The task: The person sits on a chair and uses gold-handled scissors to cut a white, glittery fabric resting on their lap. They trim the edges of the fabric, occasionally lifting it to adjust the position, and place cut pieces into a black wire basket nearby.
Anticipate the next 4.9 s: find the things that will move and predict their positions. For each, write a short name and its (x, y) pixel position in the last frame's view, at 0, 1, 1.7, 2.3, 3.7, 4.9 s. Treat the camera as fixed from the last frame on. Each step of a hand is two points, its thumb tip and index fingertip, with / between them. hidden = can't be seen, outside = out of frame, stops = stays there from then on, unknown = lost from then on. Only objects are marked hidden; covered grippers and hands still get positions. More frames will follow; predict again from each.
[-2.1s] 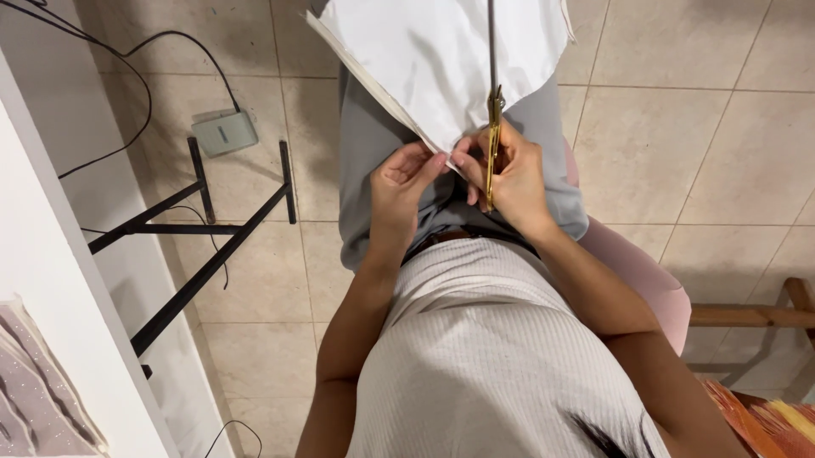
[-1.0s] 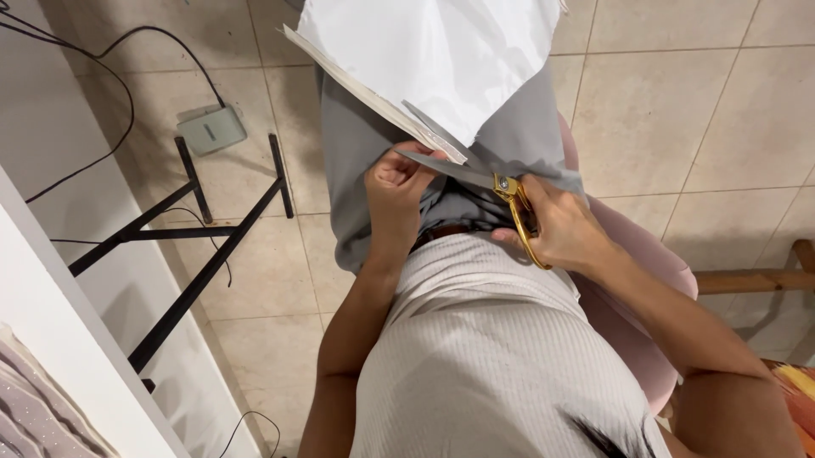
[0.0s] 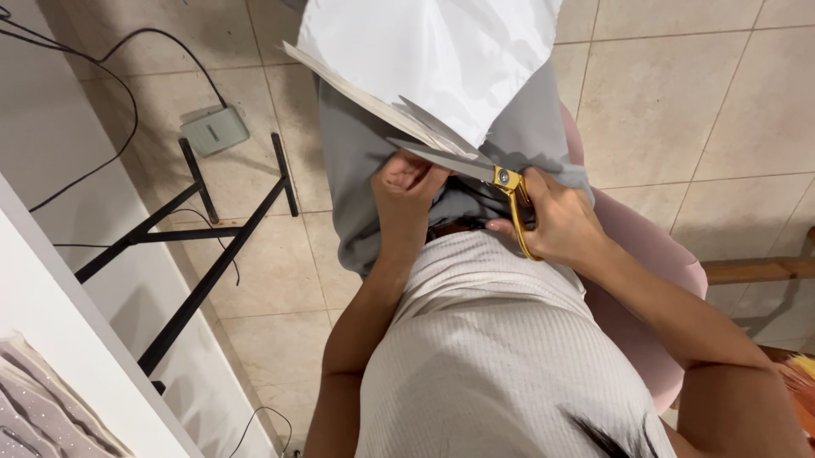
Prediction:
gold-handled scissors: (500, 177) (499, 175) (523, 134) (532, 128) (569, 196) (546, 182)
white fabric piece: (433, 57) (442, 63) (438, 66) (441, 66) (440, 69) (444, 77)
left hand: (448, 162)/(443, 156) (452, 158)/(446, 154) (449, 151)/(442, 137) (416, 138)/(416, 133) (449, 158)/(437, 161) (451, 187)/(423, 155)
right hand: (492, 228)/(526, 197) (487, 228)/(520, 204) (461, 171)/(491, 178) (469, 168)/(496, 174) (568, 242)/(600, 219) (543, 226)/(575, 197)

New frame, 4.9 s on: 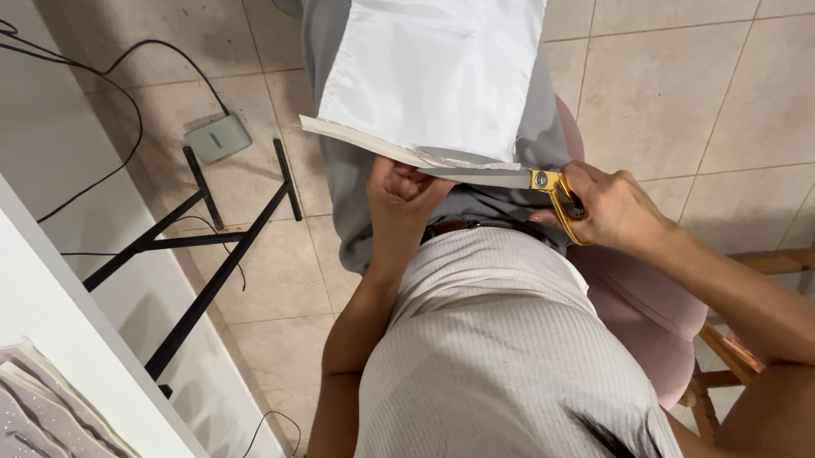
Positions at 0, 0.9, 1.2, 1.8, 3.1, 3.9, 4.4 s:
gold-handled scissors: (539, 179) (519, 178) (517, 177) (598, 206) (483, 182) (480, 180) (491, 175)
left hand: (444, 187)/(416, 156) (455, 188)/(423, 179) (446, 188)/(413, 157) (441, 156)/(388, 109) (409, 149)/(402, 136) (397, 143)/(393, 131) (405, 152)/(400, 149)
right hand: (538, 223)/(568, 193) (514, 228)/(547, 190) (513, 222)/(545, 191) (534, 247)/(521, 195) (450, 225)/(442, 167) (448, 223)/(438, 167) (462, 222)/(453, 167)

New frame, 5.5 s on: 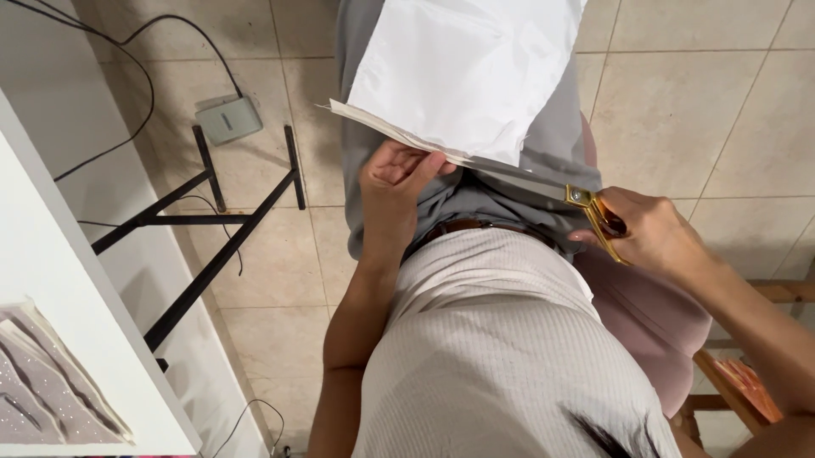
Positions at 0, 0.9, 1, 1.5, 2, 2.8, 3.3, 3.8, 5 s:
gold-handled scissors: (573, 195) (552, 181) (544, 181) (537, 178) (522, 179) (515, 173) (564, 208) (488, 164) (495, 158)
white fabric piece: (465, 74) (476, 74) (475, 76) (474, 76) (475, 79) (485, 76) (480, 67) stops
left hand: (442, 153)/(433, 145) (460, 176)/(407, 188) (462, 176)/(417, 187) (450, 186)/(417, 162) (443, 193)/(413, 154) (444, 180)/(420, 158) (444, 148)/(421, 127) (444, 151)/(430, 137) (407, 136)/(412, 137)
right hand: (577, 242)/(610, 223) (546, 224)/(581, 194) (541, 221)/(580, 192) (535, 219)/(566, 194) (520, 224)/(550, 191) (518, 227)/(543, 184) (528, 247)/(514, 217) (456, 214)/(440, 189) (472, 209)/(456, 154)

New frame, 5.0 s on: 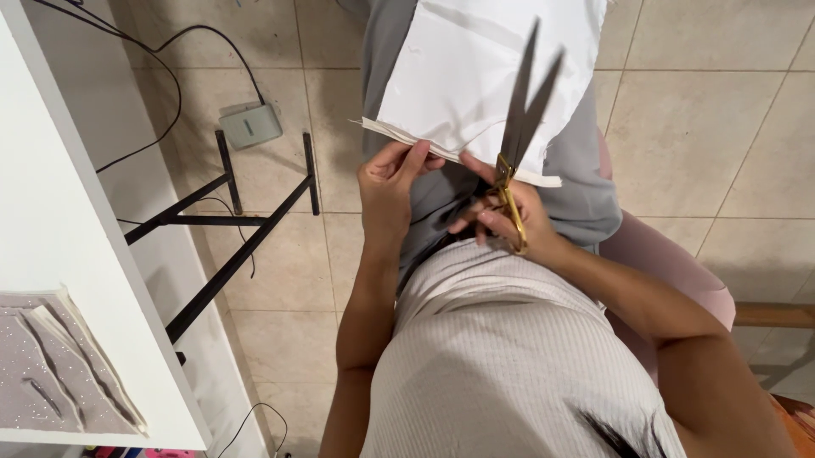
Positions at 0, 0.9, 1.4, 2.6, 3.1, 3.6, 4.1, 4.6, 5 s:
gold-handled scissors: (504, 168) (570, 197) (557, 191) (532, 183) (529, 187) (529, 186) (534, 186) (527, 187) (518, 186)
white fabric piece: (490, 79) (495, 82) (500, 84) (504, 82) (504, 85) (505, 86) (508, 87) (514, 86) (517, 87)
left hand: (421, 144)/(426, 146) (438, 158)/(430, 153) (448, 168)/(435, 160) (456, 187)/(427, 165) (460, 188)/(430, 167) (462, 188)/(432, 169) (462, 191)/(430, 173) (462, 194)/(435, 184) (463, 199)/(441, 191)
right hand: (480, 216)/(467, 164) (577, 246)/(606, 228) (557, 235)/(586, 206) (526, 222)/(551, 179) (525, 232)/(550, 192) (527, 231)/(551, 195) (528, 226)/(559, 192) (522, 225)/(548, 193) (515, 231)/(534, 183)

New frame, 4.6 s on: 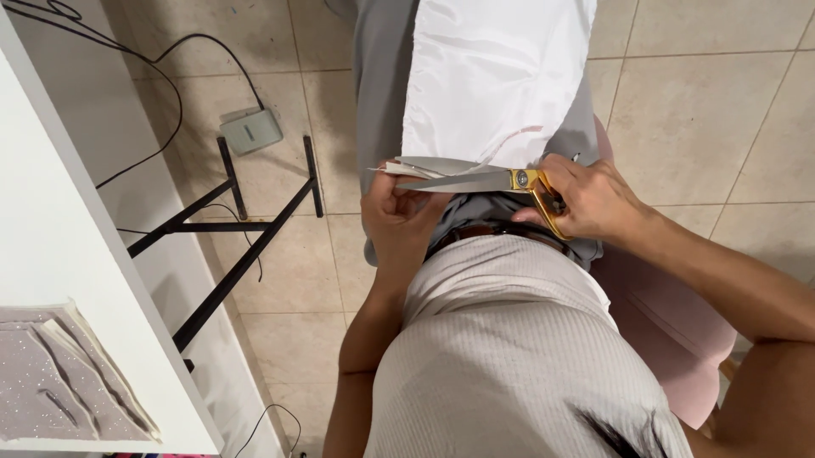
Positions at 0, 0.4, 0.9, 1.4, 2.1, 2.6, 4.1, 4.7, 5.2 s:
gold-handled scissors: (518, 181) (509, 181) (582, 166) (488, 176) (467, 171) (469, 168) (534, 173) (494, 169) (495, 175)
left hand: (450, 193)/(423, 184) (452, 197)/(429, 191) (430, 161)/(408, 153) (426, 159)/(406, 150) (408, 141)/(399, 138) (390, 146)/(392, 149) (408, 169)/(392, 154) (422, 182)/(394, 160) (419, 188)/(390, 168)
right hand: (514, 220)/(539, 186) (507, 227)/(525, 177) (553, 212)/(565, 198) (473, 236)/(449, 195) (449, 222)/(431, 164) (450, 221)/(430, 161) (541, 215)/(569, 182) (500, 217)/(513, 163) (505, 218)/(517, 169)

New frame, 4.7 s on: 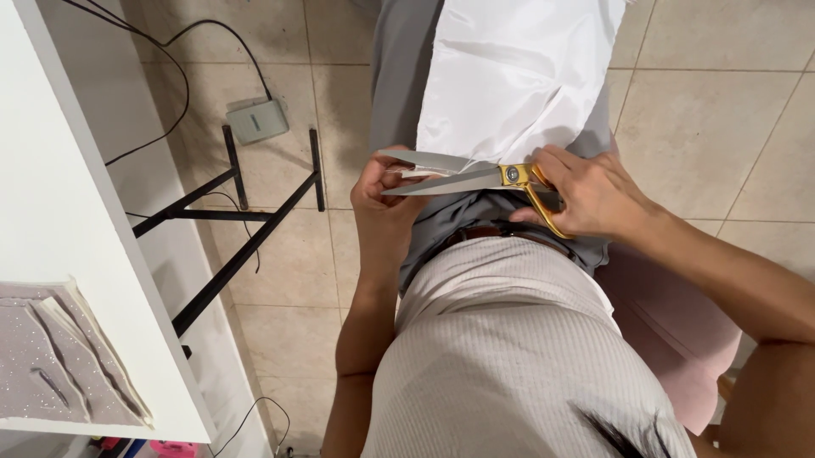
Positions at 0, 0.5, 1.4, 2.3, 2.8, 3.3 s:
white fabric piece: (516, 83) (519, 87) (525, 89) (526, 92) (528, 94) (509, 88)
left hand: (438, 182)/(413, 158) (436, 186)/(408, 165) (445, 196)/(423, 175) (447, 195)/(430, 195) (452, 195)/(439, 195) (411, 175)/(385, 151)
right hand: (513, 222)/(529, 169) (517, 224)/(532, 176) (510, 234)/(524, 182) (510, 229)/(532, 184) (508, 225)/(525, 182) (532, 232)/(541, 220)

